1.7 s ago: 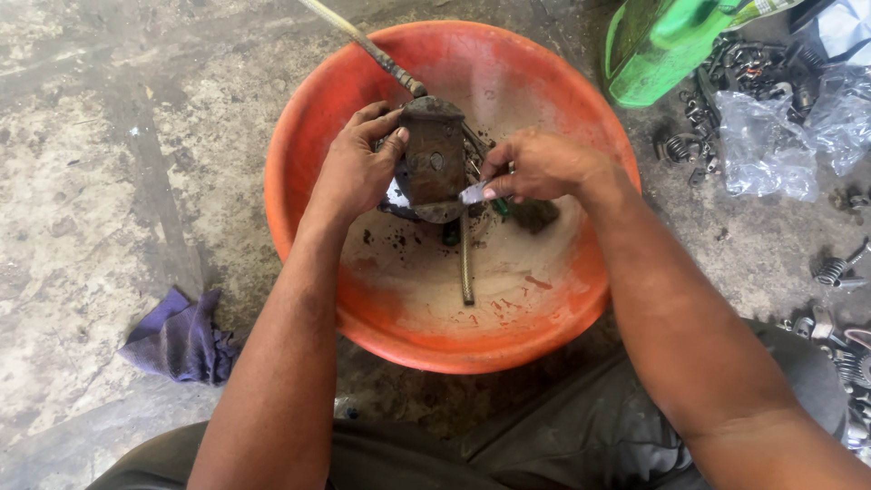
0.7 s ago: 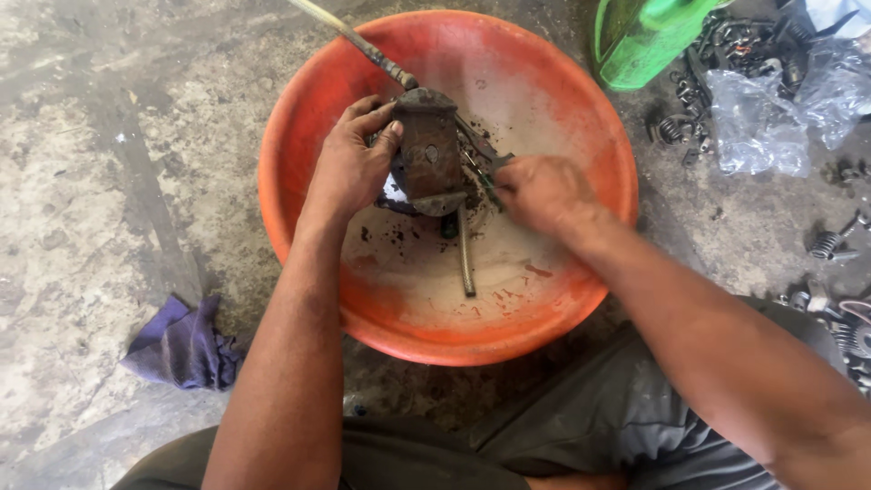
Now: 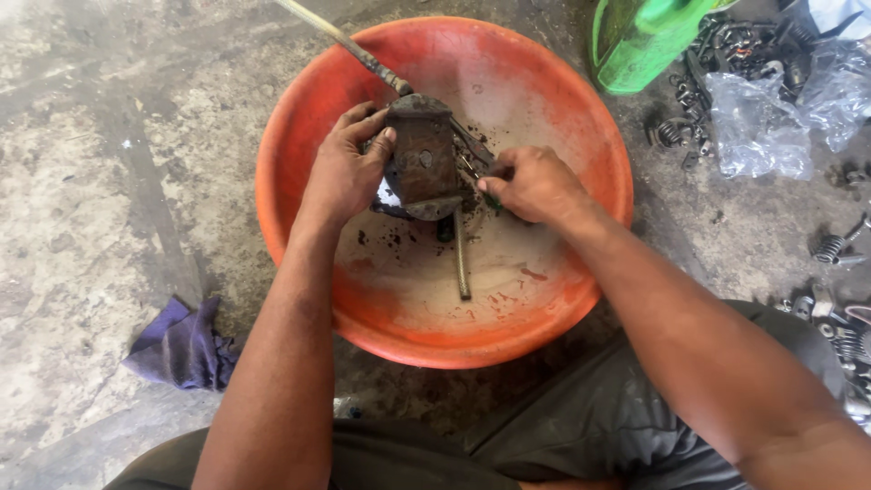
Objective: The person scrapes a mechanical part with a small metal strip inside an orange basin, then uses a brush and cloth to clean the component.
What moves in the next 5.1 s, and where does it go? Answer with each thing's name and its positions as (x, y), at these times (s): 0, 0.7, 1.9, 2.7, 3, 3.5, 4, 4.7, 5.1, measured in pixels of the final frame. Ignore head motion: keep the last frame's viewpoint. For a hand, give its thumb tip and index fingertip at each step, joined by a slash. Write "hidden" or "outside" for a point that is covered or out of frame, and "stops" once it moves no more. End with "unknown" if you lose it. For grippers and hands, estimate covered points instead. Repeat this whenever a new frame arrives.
small metal scraping strip: (490, 170) (475, 130) (446, 172) (451, 173) (454, 172) (468, 159) (431, 168) (461, 119) (468, 121)
right hand: (476, 184)/(489, 176) (481, 168)/(458, 182) (450, 172)/(446, 166) (447, 173)/(443, 181) (455, 168)/(441, 179) (459, 153)/(451, 167) (441, 160)/(441, 152) (465, 127)/(475, 118) (466, 152)/(462, 129)

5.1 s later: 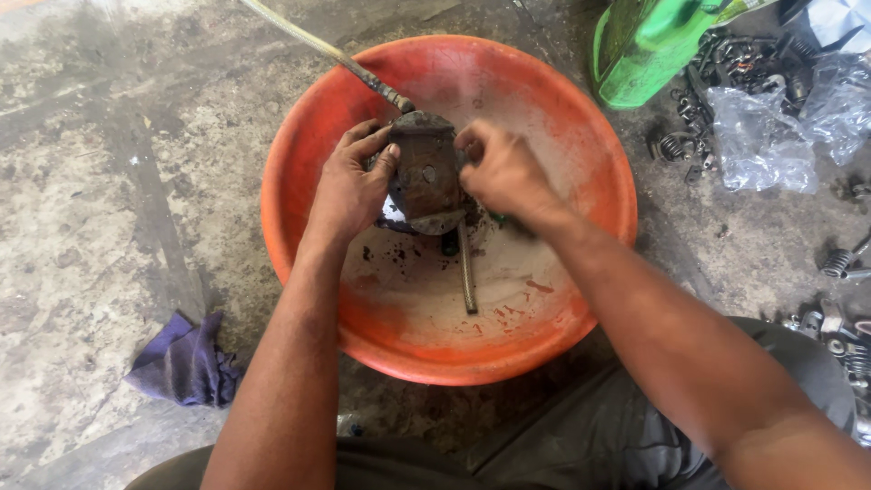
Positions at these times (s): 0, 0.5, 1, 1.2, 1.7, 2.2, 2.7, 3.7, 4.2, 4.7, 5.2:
rusty mechanical part with hoses: (427, 173) (427, 172) (427, 172) (423, 173) (417, 172) stops
small metal scraping strip: (471, 140) (479, 141) (456, 171) (439, 161) (422, 171) (428, 147) (415, 158) (405, 147) (403, 173) (401, 149) (408, 176)
right hand: (469, 170)/(465, 147) (478, 152)/(470, 143) (470, 167)/(463, 163) (447, 169)/(449, 161) (436, 174)/(435, 170) (435, 157)/(432, 150) (425, 168)/(425, 159) (405, 159)/(402, 146) (412, 172)/(413, 168) (400, 157)/(399, 145) (417, 177)/(419, 174)

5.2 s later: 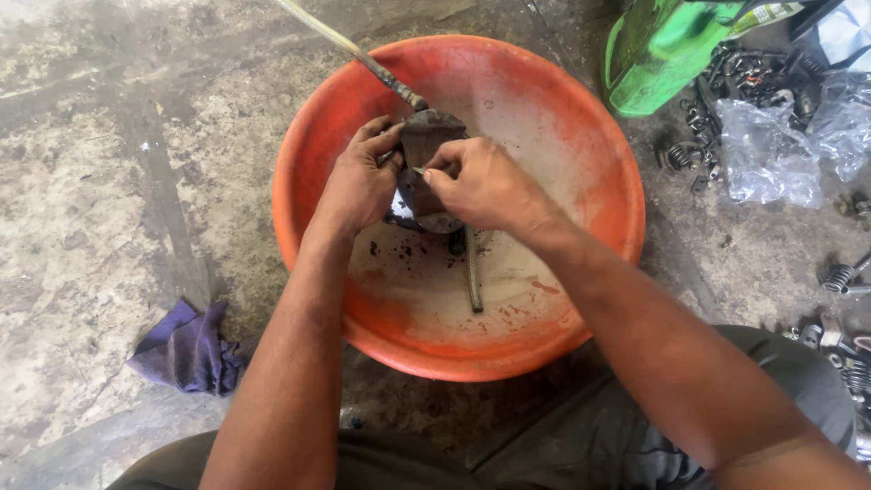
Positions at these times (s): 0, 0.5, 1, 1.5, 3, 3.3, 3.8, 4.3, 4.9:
small metal scraping strip: (422, 171) (436, 145) (435, 147) (434, 170) (432, 162) (433, 166) hidden hidden hidden
right hand: (431, 173)/(433, 170) (437, 151)/(441, 146) (431, 154)/(438, 147) (436, 166)/(443, 162) (435, 163)/(439, 162) (438, 166)/(440, 170) (424, 163)/(425, 157) (429, 153)/(434, 161) (429, 153)/(436, 159)

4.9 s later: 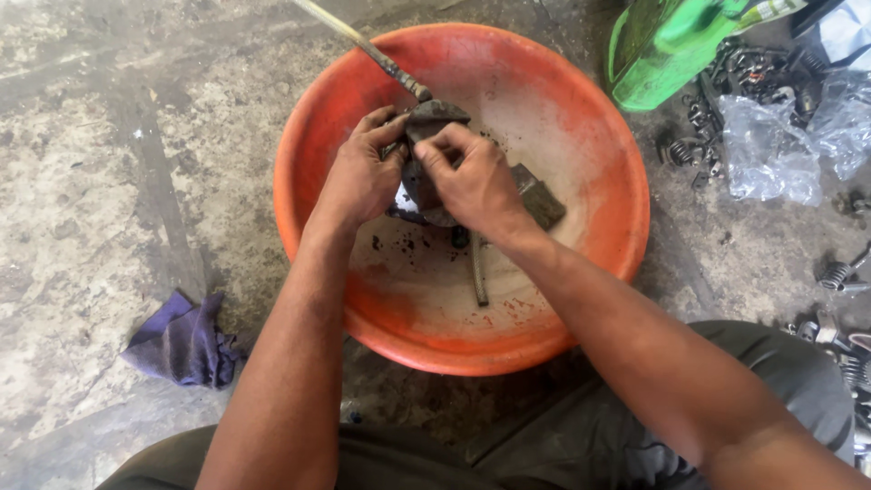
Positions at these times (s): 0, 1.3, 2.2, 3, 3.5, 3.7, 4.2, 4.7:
rusty mechanical part with hoses: (422, 167) (440, 162) (432, 165) (418, 169) (421, 165) (419, 168) (424, 167) (426, 163)
small metal scraping strip: hidden (470, 128) (428, 143) (416, 153) (416, 160) (416, 140) (430, 152) (423, 160)
right hand: (429, 145)/(436, 152) (467, 136)/(472, 132) (432, 139)/(440, 145) (426, 161)/(426, 153) (426, 160)/(427, 153) (422, 150)/(422, 140) (432, 157)/(436, 150) (433, 160)/(436, 155)

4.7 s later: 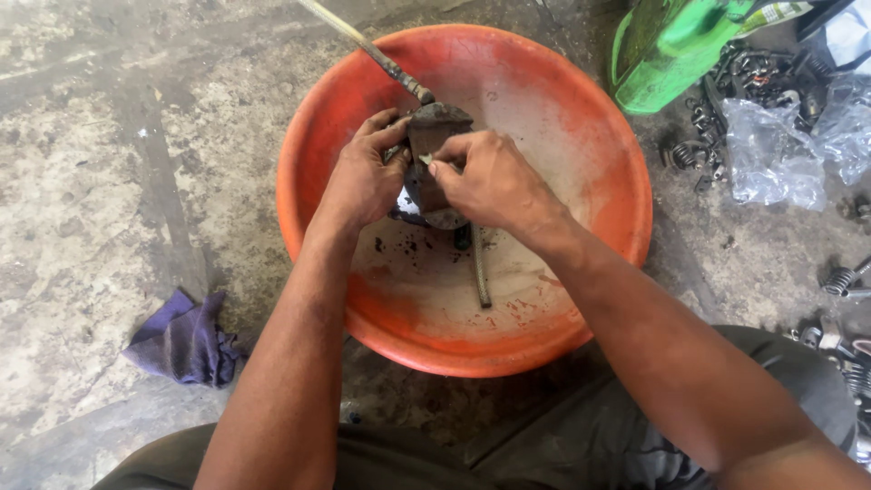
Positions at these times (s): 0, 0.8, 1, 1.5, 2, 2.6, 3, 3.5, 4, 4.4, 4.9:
rusty mechanical part with hoses: (430, 163) (445, 163) (446, 165) (449, 168) (448, 169) (441, 161) (441, 168) (432, 169) (434, 167) (430, 169) (445, 165)
small metal scraping strip: (427, 161) (461, 102) (466, 112) (522, 105) (483, 155) (441, 170) (445, 149) (433, 146) (427, 160) (430, 140) (456, 164)
right hand: (437, 160)/(441, 155) (479, 117)/(470, 102) (483, 126)/(471, 122) (520, 113)/(515, 98) (484, 157)/(484, 153) (458, 181)/(453, 172) (454, 167)/(455, 158) (437, 155)/(435, 142) (441, 165)/(435, 154) (434, 155)/(431, 137) (457, 170)/(458, 159)

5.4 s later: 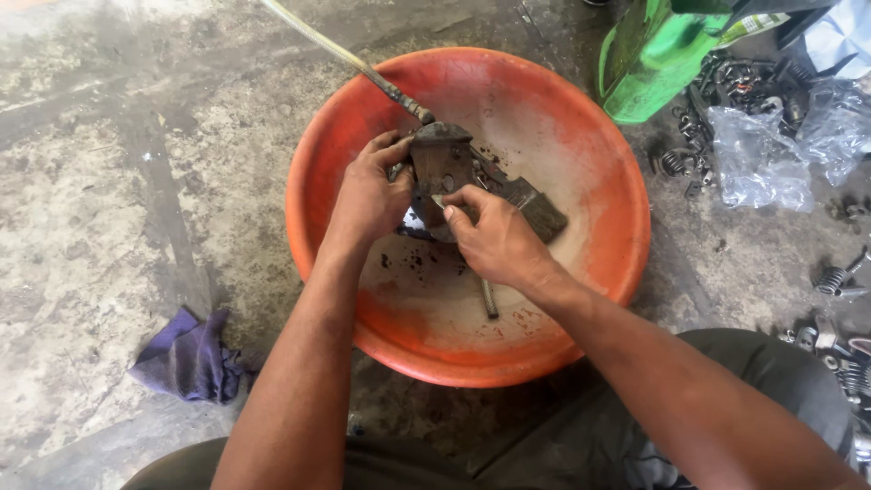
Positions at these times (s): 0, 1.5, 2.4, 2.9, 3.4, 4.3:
small metal scraping strip: (441, 201) (458, 163) (480, 186) (470, 187) (469, 162) (466, 154)
left hand: (406, 170)/(411, 139) (409, 166)/(413, 136) (438, 190)/(409, 132) stops
right hand: (449, 201)/(447, 198) (459, 175)/(457, 173) (473, 197)/(478, 195) (471, 192)/(474, 190) (474, 172)/(476, 173) (468, 162)/(472, 161)

